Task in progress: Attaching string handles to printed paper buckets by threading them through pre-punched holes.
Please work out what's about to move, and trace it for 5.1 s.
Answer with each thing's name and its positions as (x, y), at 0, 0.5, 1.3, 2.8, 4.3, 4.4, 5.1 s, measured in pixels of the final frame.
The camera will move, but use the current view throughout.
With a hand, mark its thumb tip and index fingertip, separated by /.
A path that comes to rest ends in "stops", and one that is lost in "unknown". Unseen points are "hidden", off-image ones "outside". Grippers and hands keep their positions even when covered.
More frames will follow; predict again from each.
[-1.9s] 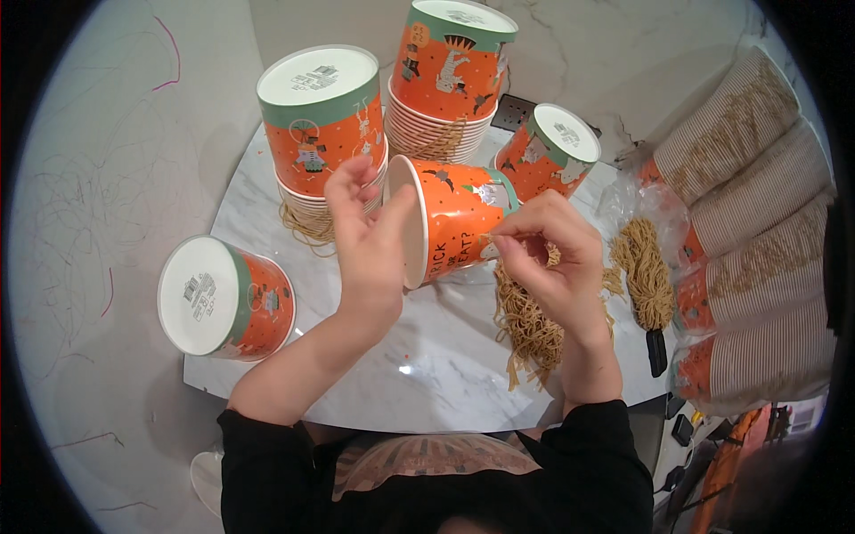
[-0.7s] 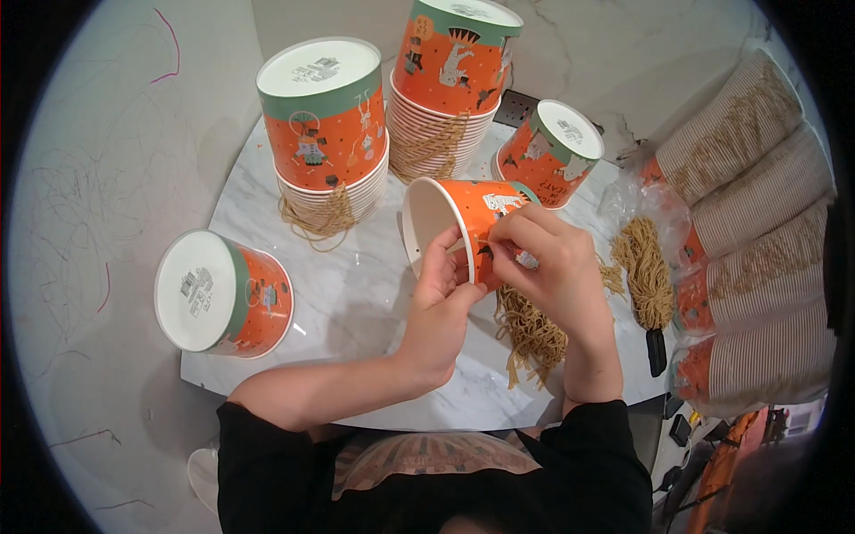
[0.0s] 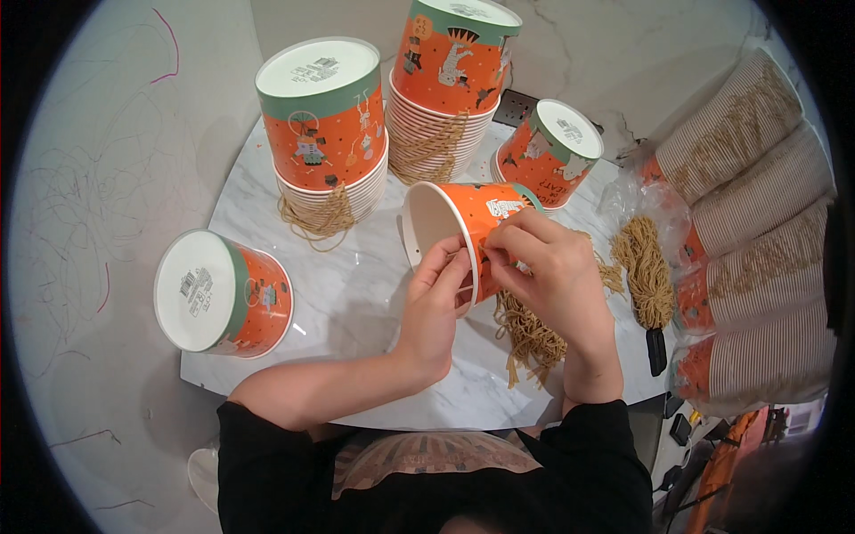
orange printed paper bucket: (465, 232) (466, 232) (458, 264) (512, 368) (499, 358) stops
tan string handle: (484, 250) (482, 245) (513, 230) (472, 295) (449, 262) (450, 259) (464, 259)
left hand: (466, 253)/(475, 239) (468, 249)/(485, 247) (478, 243)/(498, 233) (454, 305)/(451, 303) (457, 291)/(453, 276) (459, 282)/(448, 274) (471, 277)/(474, 282)
right hand: (495, 261)/(500, 248) (501, 253)/(503, 243) (533, 227)/(526, 218) (515, 323)/(503, 317) (485, 275)/(483, 264) (483, 275)/(482, 265) (502, 280)/(499, 269)

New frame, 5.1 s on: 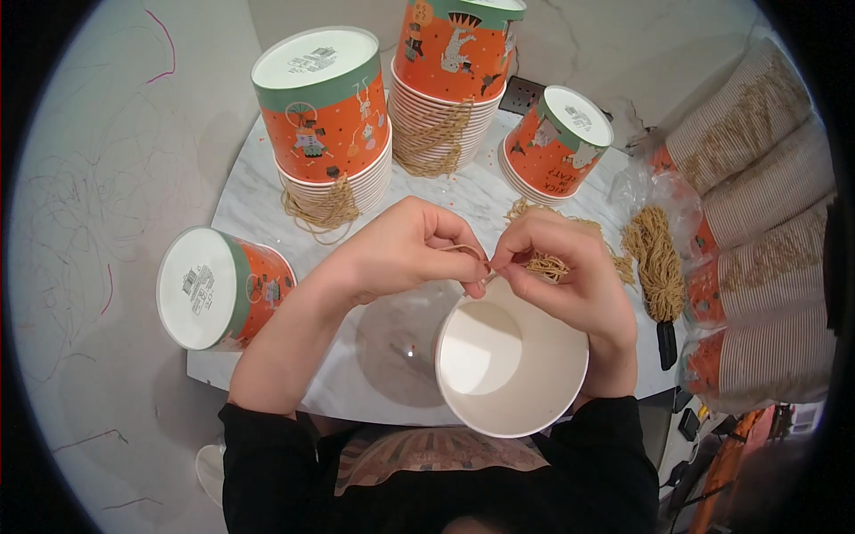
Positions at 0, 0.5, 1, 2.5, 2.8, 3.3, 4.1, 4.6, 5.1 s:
orange printed paper bucket: (509, 354) (506, 347) (503, 345) (500, 338) (497, 333) (499, 320) (497, 329) (502, 333) (501, 336)
tan string handle: (470, 251) (487, 257) (483, 261) (479, 249) (486, 238) (495, 221) (501, 224) (499, 228) (501, 231)
left hand: (478, 270)/(481, 275) (486, 244)/(482, 250) (480, 251)/(477, 253) (468, 239)/(470, 232) (477, 229)/(476, 222) (488, 215)/(496, 203) (495, 218)/(497, 203) (490, 224)/(494, 211) (490, 231)/(495, 214)
right hand: (510, 273)/(506, 262) (495, 276)/(500, 256) (485, 271)/(492, 259) (497, 255)/(501, 238) (497, 243)/(500, 231) (511, 230)/(515, 220) (511, 224)/(517, 218) (512, 227)/(515, 221) (511, 230)/(510, 225)

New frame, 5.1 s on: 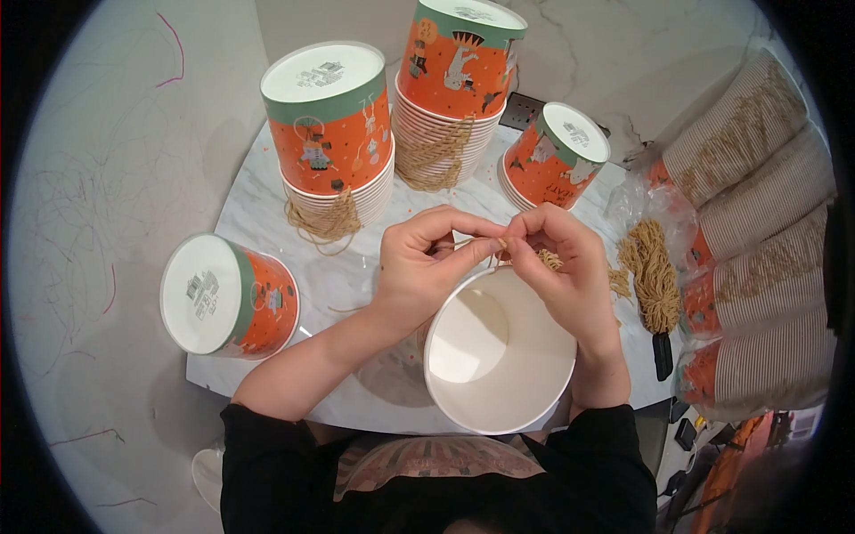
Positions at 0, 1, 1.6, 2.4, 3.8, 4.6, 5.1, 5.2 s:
orange printed paper bucket: (498, 347) (492, 331) (491, 333) (492, 346) (486, 382) (486, 377) (483, 375) (482, 371)
tan string handle: (500, 246) (464, 233) (479, 246) (470, 254) (465, 275) (436, 255) stops
left hand: (490, 246)/(494, 229) (478, 244)/(474, 238) (478, 237)/(476, 240) (463, 230)/(456, 240) (465, 249)/(457, 253) (416, 225)/(409, 210) (403, 221)/(395, 209) (401, 216)/(394, 203)
right hand: (509, 244)/(509, 240) (497, 238)/(494, 237) (484, 256)/(494, 244) (493, 273)/(498, 265) (465, 259)/(467, 262) (474, 285)/(469, 290) (479, 292)/(473, 293) (479, 290)/(472, 291)

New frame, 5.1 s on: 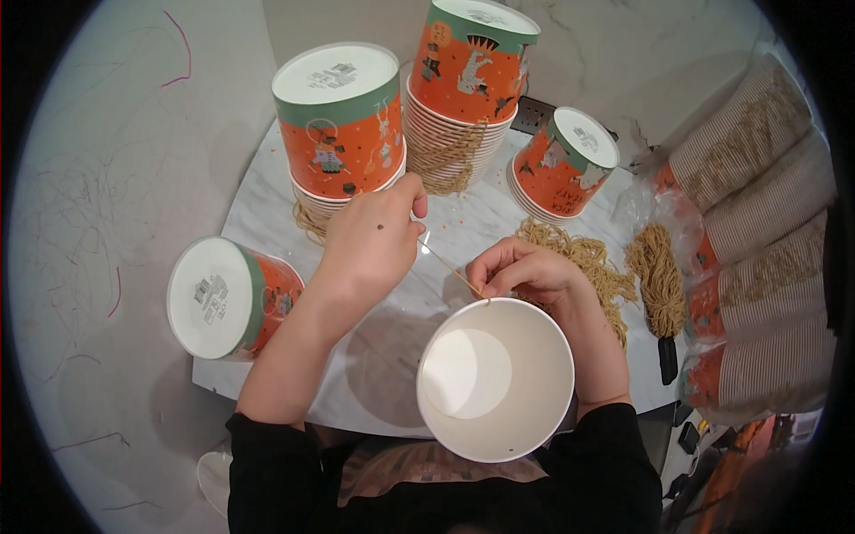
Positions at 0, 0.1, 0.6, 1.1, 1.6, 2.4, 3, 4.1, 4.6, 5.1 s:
orange printed paper bucket: (494, 379) (494, 375) (495, 392) (495, 392) (495, 392) (495, 392) (506, 340) (494, 275) (499, 274) (491, 275)
tan string handle: (445, 262) (444, 257) (483, 259) (520, 220) (506, 240) (508, 281) (593, 193) (513, 249) (521, 254) (514, 251)
left hand: (414, 224)/(407, 212) (413, 219)/(406, 207) (487, 246)/(493, 219) (472, 263)/(498, 201) (514, 254)/(510, 215) (509, 279)/(500, 260) (498, 431)/(519, 412) (496, 281)/(499, 240) (501, 289)/(504, 243) (495, 256)/(510, 244)
right hand: (490, 296)/(484, 297) (490, 294)/(483, 295) (503, 221)/(446, 267) (634, 175)/(629, 176) (534, 245)/(527, 248) (516, 277)/(521, 268) (604, 201)/(604, 194) (527, 265)/(532, 249) stops

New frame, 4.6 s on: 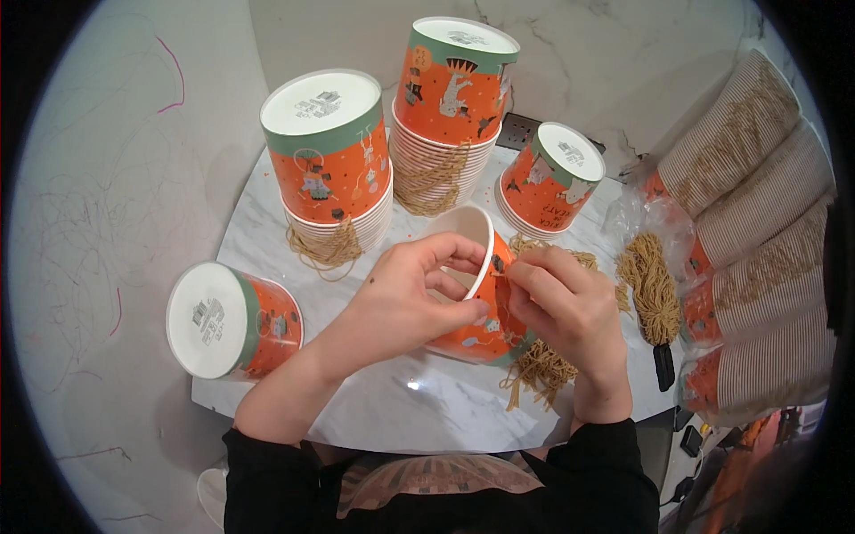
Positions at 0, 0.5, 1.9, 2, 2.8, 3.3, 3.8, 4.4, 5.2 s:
orange printed paper bucket: (484, 294) (476, 295) (460, 325) (452, 354) (477, 370) (482, 360) (482, 359) (480, 360) (478, 367)
tan string handle: (504, 274) (497, 271) (497, 278) (495, 260) (465, 285) (419, 327) (432, 368) (439, 363) (433, 373)
left hand: (485, 309)/(487, 264) (478, 277)/(493, 265) (466, 278)/(467, 269) (468, 281)/(470, 269) (454, 283)/(443, 266) (448, 263)/(442, 224) (441, 285)/(436, 273) (461, 269)/(450, 261) (453, 281)/(457, 281)
right hand: (514, 292)/(517, 274) (510, 290)/(513, 274) (515, 282)/(508, 266) (517, 290)/(509, 273) (485, 294)/(479, 285) (478, 288)/(474, 280) (482, 269)/(479, 264) (482, 271)/(479, 260) (478, 277)/(478, 265)

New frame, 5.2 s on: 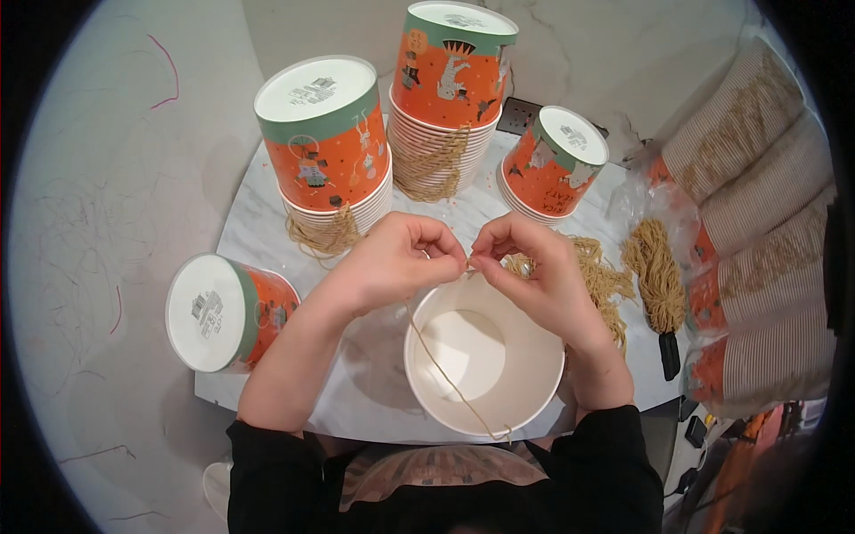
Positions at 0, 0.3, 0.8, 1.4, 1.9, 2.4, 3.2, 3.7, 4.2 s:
orange printed paper bucket: (482, 355) (482, 353) (481, 356) (482, 357) (485, 355) (478, 351) (472, 351) (488, 344) (499, 339)
tan string handle: (437, 362) (435, 352) (443, 352) (444, 355) (444, 352) (443, 356) (441, 357) (449, 345) (461, 343)
left hand: (456, 267)/(461, 268) (459, 251)/(461, 256) (465, 248)/(466, 254) (468, 252)/(469, 263) (464, 255)/(469, 259) (470, 259)/(470, 256) (462, 250)/(468, 237) (463, 248)/(464, 236) (470, 242)/(468, 225)
right hand: (481, 263)/(482, 250) (472, 282)/(482, 264) (471, 280)/(478, 261) (478, 275)/(484, 263) (487, 278)/(488, 263) (485, 285)/(486, 270) (488, 271)/(485, 258) (492, 260)/(497, 250) (494, 242)/(496, 246)

